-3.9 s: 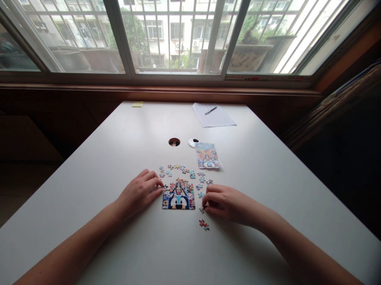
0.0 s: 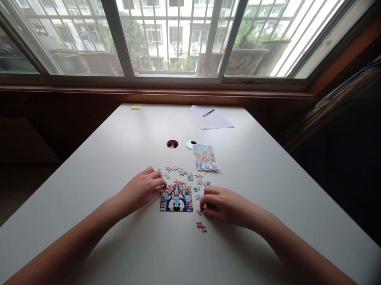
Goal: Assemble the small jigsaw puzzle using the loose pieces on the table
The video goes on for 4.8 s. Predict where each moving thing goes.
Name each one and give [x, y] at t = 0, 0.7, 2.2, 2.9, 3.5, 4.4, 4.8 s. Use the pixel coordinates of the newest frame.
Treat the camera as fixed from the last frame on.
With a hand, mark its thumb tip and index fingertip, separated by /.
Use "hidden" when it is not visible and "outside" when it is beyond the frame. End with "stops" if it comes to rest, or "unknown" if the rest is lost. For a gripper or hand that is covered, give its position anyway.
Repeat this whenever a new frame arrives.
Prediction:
left hand: [163, 190]/[167, 188] [162, 190]/[166, 188] [164, 193]/[165, 189] [164, 195]/[164, 190] [160, 190]/[163, 187] [157, 198]/[167, 197] [156, 197]/[166, 198]

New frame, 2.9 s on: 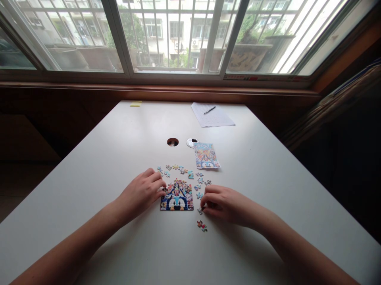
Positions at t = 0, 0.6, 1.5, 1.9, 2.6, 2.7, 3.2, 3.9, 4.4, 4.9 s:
left hand: [164, 194]/[164, 189] [161, 189]/[164, 186] [158, 197]/[168, 196] [157, 197]/[166, 197] [153, 193]/[162, 193] [154, 193]/[162, 192] [155, 190]/[160, 189] [160, 195]/[163, 190] stops

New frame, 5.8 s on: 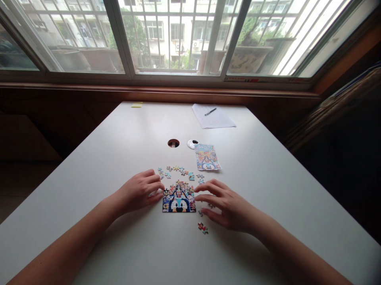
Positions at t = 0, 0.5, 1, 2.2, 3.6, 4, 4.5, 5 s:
left hand: [162, 194]/[163, 192] [162, 194]/[164, 192] [162, 193]/[164, 191] [162, 192]/[163, 191] [164, 193]/[168, 192] [160, 190]/[166, 189] [154, 180]/[161, 179] [143, 168]/[147, 168]

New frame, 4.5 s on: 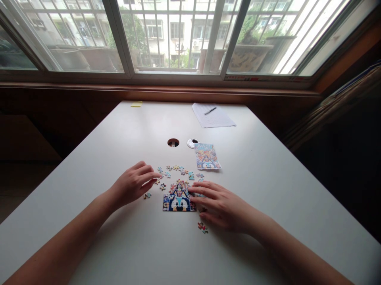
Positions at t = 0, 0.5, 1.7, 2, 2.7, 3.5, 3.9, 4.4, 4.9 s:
left hand: [154, 180]/[161, 178] [142, 168]/[146, 167] [155, 185]/[158, 180] [156, 183]/[157, 181] [152, 188]/[157, 188] [152, 189]/[155, 188] [152, 187]/[154, 186] [144, 174]/[146, 174] [138, 193]/[140, 191]
right hand: [203, 215]/[190, 202] [204, 211]/[192, 198] [211, 193]/[202, 187] [211, 194]/[203, 189] [210, 196]/[201, 190] [210, 197]/[200, 191] [211, 196]/[202, 191] [221, 184]/[213, 180] [232, 174]/[224, 172]

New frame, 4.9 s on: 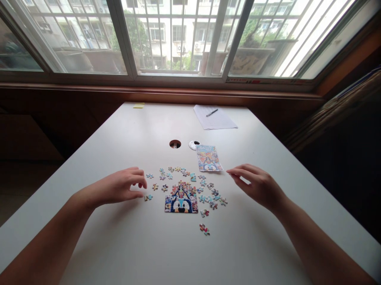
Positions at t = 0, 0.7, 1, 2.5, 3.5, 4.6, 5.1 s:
green multicolored puzzle piece: [223, 202] [223, 202] [223, 202] [225, 207] [223, 210] stops
right hand: [235, 176]/[227, 174] [234, 180]/[227, 179] [232, 183]/[226, 184] [229, 208]/[227, 205] [228, 211]/[225, 206] [223, 194]/[217, 191] [221, 192]/[222, 193]

